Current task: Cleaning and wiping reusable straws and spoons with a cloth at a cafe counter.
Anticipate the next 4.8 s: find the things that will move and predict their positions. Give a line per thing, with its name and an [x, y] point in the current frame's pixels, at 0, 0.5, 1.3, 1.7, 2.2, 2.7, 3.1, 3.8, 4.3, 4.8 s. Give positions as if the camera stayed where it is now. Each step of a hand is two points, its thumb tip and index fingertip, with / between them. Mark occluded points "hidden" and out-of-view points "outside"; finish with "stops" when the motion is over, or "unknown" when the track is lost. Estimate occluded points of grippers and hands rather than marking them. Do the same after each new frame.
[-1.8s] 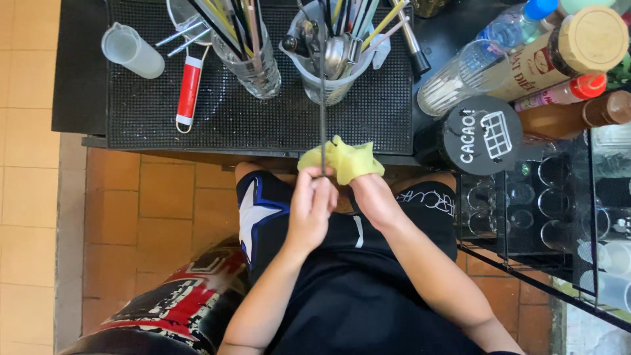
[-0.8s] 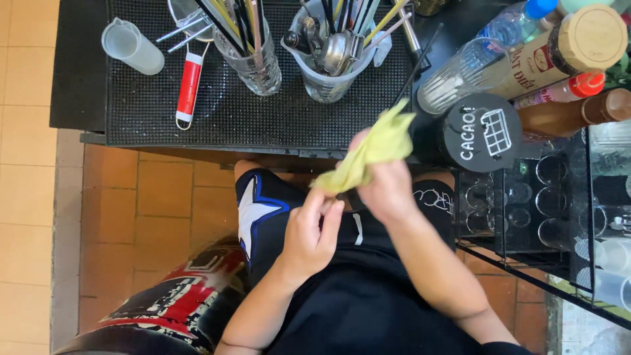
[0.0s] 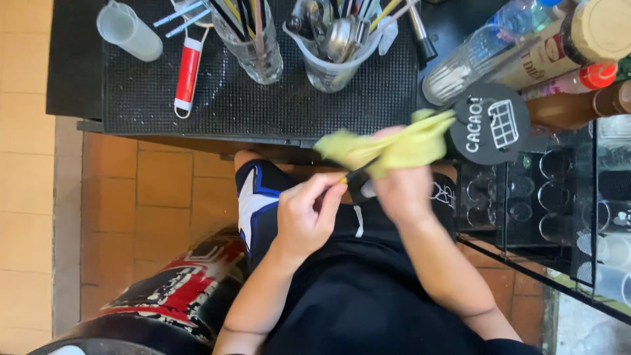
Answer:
yellow cloth: [392, 146] [359, 180] [381, 200] [380, 201] [382, 195] [392, 193] [388, 195] [374, 202] stops
black long-handled stirring spoon: [380, 156] [298, 113] [85, 26] hidden hidden hidden hidden hidden hidden hidden
pale lilac long-handled stirring spoon: [402, 29] [402, 29] [402, 29] [402, 29] [402, 29] hidden hidden outside outside [322, 5]
left hand: [343, 184]/[341, 178] [314, 145]/[311, 119] [29, 44]/[46, 16] [205, 3]/[177, 1] [418, 34]/[407, 17] outside outside [344, 54]/[352, 10] [339, 3]/outside [340, 5]/outside
right hand: [377, 157]/[377, 140] [350, 188]/[334, 181] [375, 199]/[360, 199] [375, 200]/[358, 198] [384, 196]/[365, 182] [395, 194]/[378, 178] [389, 198]/[371, 184] [372, 204]/[354, 195] stops

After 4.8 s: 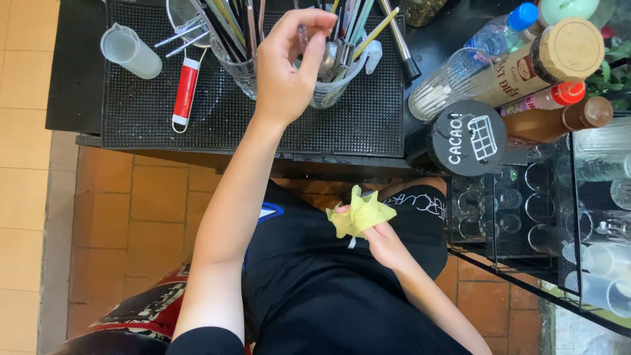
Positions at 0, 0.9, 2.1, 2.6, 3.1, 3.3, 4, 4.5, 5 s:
yellow cloth: [360, 214] [354, 217] [334, 160] [393, 123] [372, 156] [363, 159] [354, 178] [423, 145] [448, 158]
pale lilac long-handled stirring spoon: [302, 35] [303, 122] [345, 104] [394, 132] [396, 120] [409, 119] [408, 130] [413, 159] [394, 171]
left hand: [320, 34]/[328, 21] [306, 193]/[317, 177] [326, 193]/[322, 180] [351, 214]/[353, 205] [339, 198]/[357, 196] [343, 193]/[342, 184] [329, 191]/[340, 186] [333, 202]/[344, 201] [312, 195]/[315, 181]
right hand: [358, 217]/[342, 210] [356, 215]/[340, 204] [339, 168]/[322, 156] [410, 102]/[400, 100] [376, 154]/[367, 151] [361, 163]/[353, 158] [345, 189]/[335, 180] [443, 150]/[441, 130] [488, 151]/[480, 144]

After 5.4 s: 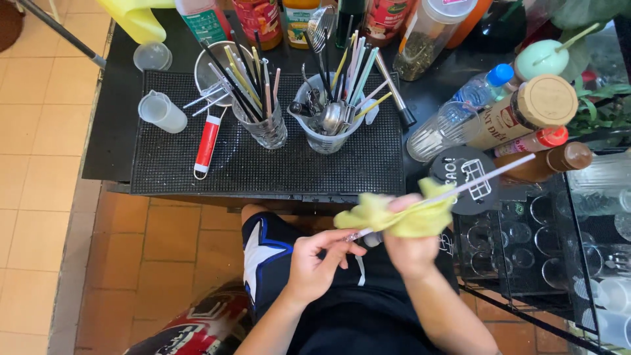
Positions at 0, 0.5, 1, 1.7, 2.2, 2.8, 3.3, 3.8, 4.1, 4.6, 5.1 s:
yellow cloth: [401, 214] [458, 192] [376, 217] [372, 224] [352, 230] [374, 236] [381, 232] [385, 226] [378, 233] [373, 237] [374, 241]
pale lilac long-handled stirring spoon: [444, 195] [408, 211] [427, 197] [410, 175] [303, 205] [158, 157] [192, 93] hidden hidden hidden hidden
yellow long-handled stirring spoon: [371, 107] [371, 107] [371, 107] [371, 107] [371, 107] [371, 107] [371, 107] [371, 107] [371, 107] [367, 82] [350, 87]
left hand: [346, 242]/[356, 232] [322, 231]/[330, 227] [343, 234]/[337, 222] [353, 240]/[349, 238] [291, 188]/[297, 176] [129, 149]/[141, 142] [173, 74]/[174, 63] [289, 128]/[289, 121] [368, 117]/[360, 92] [362, 94]/[358, 93] [350, 93]/[352, 79]
right hand: [405, 217]/[396, 210] [484, 191]/[476, 185] [374, 223]/[367, 216] [362, 228]/[353, 218] [346, 243]/[323, 226] [365, 238]/[348, 229] [373, 234]/[358, 224] [380, 231]/[373, 208] [375, 242]/[368, 216] [369, 244]/[359, 222] [373, 246]/[361, 228]

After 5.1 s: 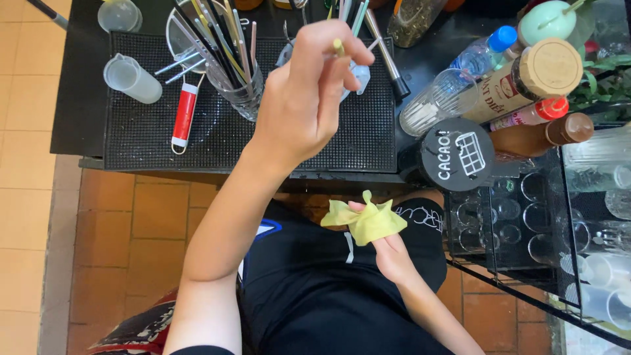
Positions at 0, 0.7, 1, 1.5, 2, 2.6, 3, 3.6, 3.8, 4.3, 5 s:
yellow cloth: [368, 220] [366, 224] [364, 224] [369, 220] [366, 224] [370, 218] [373, 215] [369, 215] [369, 212] [363, 211] [346, 170]
yellow long-handled stirring spoon: [338, 47] [309, 78] [293, 60] [284, 22] [289, 56] [275, 67] [260, 77] [305, 97] [291, 102] [296, 106] [350, 124]
left hand: [340, 56]/[342, 39] [299, 97]/[326, 89] [299, 67]/[290, 19] [292, 47]/[218, 3] [304, 58]/[266, 19] [299, 63]/[283, 51] [229, 66]/[216, 81] [283, 165]/[274, 164] [294, 174]/[297, 166] [305, 172]/[308, 167] [336, 194]/[338, 190]
right hand: [367, 225]/[355, 206] [363, 229]/[349, 211] [362, 230]/[347, 213] [367, 225]/[352, 210] [365, 227]/[351, 214] [372, 221]/[361, 201] [379, 216]/[368, 195] [377, 217]/[368, 196] [377, 214]/[366, 196] [378, 202]/[351, 195] [356, 167]/[331, 158]

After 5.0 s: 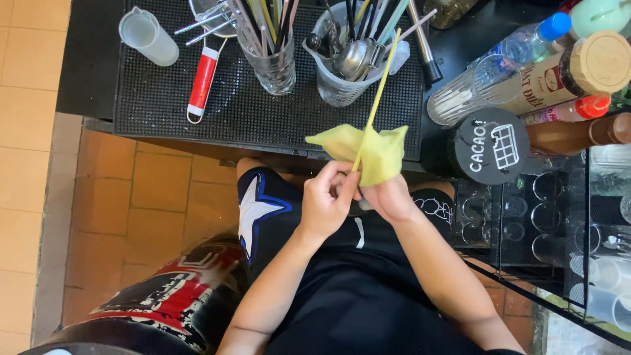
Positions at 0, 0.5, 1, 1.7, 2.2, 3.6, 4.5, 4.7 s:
yellow cloth: [367, 151] [413, 108] [418, 137] [433, 139] [429, 143] [441, 175] [435, 179] [364, 197]
yellow long-handled stirring spoon: [377, 102] [389, 152] [428, 120] [437, 134] [440, 137] [481, 159] [440, 175] [398, 124]
left hand: [356, 175]/[357, 171] [367, 198]/[359, 199] [356, 195]/[355, 187] [354, 195]/[361, 198] [360, 196]/[351, 185] [356, 205]/[367, 203] [323, 197]/[337, 216] [349, 203]/[357, 202]
right hand: [380, 148]/[352, 137] [416, 90]/[408, 78] [427, 129]/[413, 121] [450, 134]/[425, 126] [456, 134]/[441, 118] [425, 172]/[441, 165] [434, 185]/[440, 162] [355, 208]/[348, 207]

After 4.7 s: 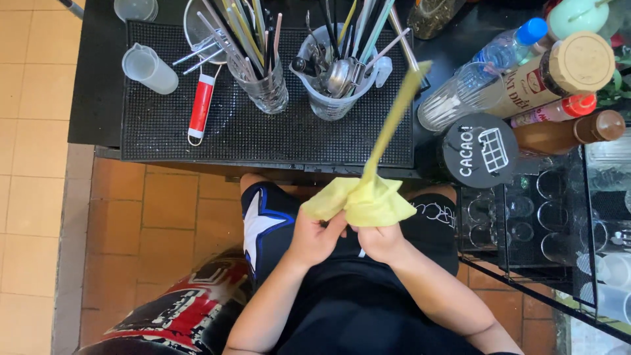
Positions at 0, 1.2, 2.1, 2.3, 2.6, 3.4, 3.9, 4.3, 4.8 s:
yellow cloth: [363, 201] [368, 214] [373, 213] [369, 215] [363, 232] [377, 213] [381, 211] stops
yellow long-handled stirring spoon: [390, 128] [299, 186] [351, 199] [346, 204] [263, 173] hidden hidden hidden hidden
pale lilac long-handled stirring spoon: [385, 49] [385, 49] [385, 49] [385, 49] [385, 49] [385, 49] [385, 49] [385, 49] [346, 38]
left hand: [345, 207]/[354, 207] [286, 171]/[280, 161] [351, 200]/[349, 195] [336, 189]/[339, 183] [193, 141]/[206, 138] [240, 26]/[220, 31] [275, 69]/[258, 48] [395, 54]/[382, 46] [346, 32]/[338, 32]
right hand: [355, 213]/[348, 212] [353, 225]/[331, 211] [366, 212]/[350, 208] [364, 217]/[347, 203] [361, 240]/[343, 228] [386, 215]/[373, 196] [391, 214]/[380, 195] [387, 221]/[377, 201] [390, 216]/[380, 198]

